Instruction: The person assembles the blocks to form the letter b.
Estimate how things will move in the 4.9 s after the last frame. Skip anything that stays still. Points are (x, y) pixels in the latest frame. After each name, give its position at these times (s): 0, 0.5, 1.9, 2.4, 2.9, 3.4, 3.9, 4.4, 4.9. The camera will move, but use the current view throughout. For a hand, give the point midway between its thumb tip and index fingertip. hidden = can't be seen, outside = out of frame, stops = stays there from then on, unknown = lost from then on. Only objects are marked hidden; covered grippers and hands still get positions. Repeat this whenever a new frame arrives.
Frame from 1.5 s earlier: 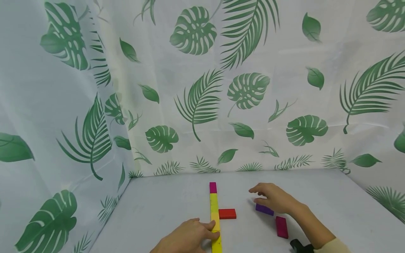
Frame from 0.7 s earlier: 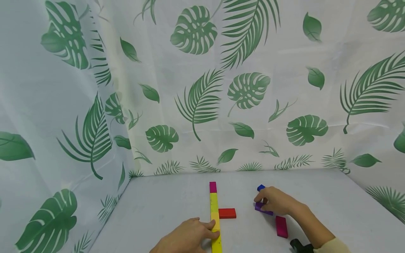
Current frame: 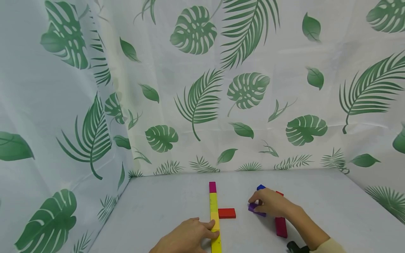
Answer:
purple block: (256, 209) (254, 212) (248, 215) stops
right hand: (258, 207) (256, 210) (249, 213) stops

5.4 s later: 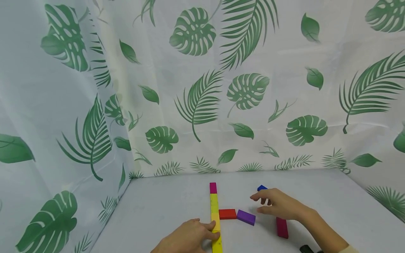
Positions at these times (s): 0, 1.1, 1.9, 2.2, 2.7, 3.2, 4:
magenta block: (282, 228) (273, 222) (266, 224) (265, 224) (264, 228) (265, 230) (264, 232)
right hand: (259, 206) (278, 221) (273, 223) (273, 224) (272, 227) (272, 228) (272, 230)

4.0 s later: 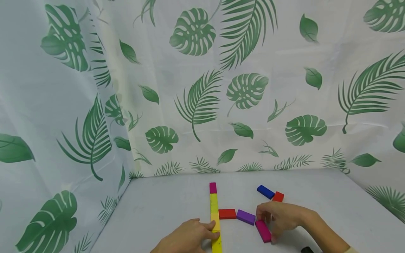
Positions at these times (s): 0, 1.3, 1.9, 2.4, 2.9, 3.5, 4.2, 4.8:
right hand: (271, 230) (269, 231) (269, 231) (268, 232) (268, 231) (262, 199) (272, 195) (277, 203)

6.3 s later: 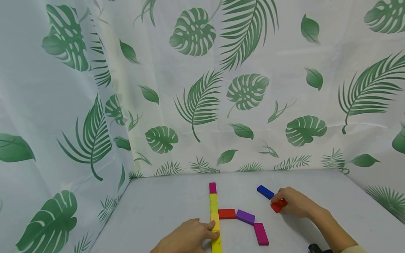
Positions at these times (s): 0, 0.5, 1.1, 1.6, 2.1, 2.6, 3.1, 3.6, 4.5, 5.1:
red block: (278, 205) (278, 205) (273, 202) (265, 206) (260, 210) (256, 218) (251, 227) (246, 240) (246, 250) (250, 250)
right hand: (281, 207) (280, 208) (274, 205) (266, 209) (261, 214) (256, 220) (251, 229) (246, 241) (247, 251) (253, 252)

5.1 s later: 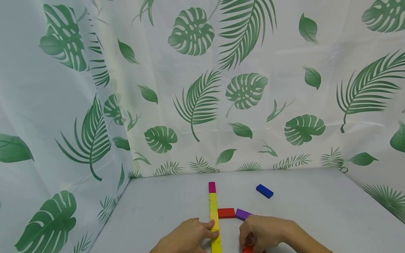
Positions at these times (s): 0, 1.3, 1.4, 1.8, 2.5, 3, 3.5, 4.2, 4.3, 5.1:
blue block: (265, 190) (265, 190) (265, 190) (265, 190) (265, 190) (265, 190) (265, 190) (264, 191) (264, 192) (265, 199)
right hand: (252, 250) (254, 251) (254, 250) (246, 234) (244, 207) (252, 196) (262, 191) (267, 192) (267, 193) (268, 199)

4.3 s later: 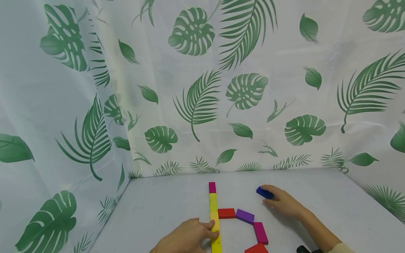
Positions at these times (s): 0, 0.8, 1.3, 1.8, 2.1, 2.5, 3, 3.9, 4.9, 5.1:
blue block: (265, 193) (266, 199) (261, 195) (255, 196) (252, 198) (248, 200) (244, 204) (236, 222) (230, 241) (230, 243)
right hand: (267, 193) (268, 199) (262, 194) (254, 195) (252, 197) (249, 198) (246, 201) (238, 218) (233, 238) (232, 240)

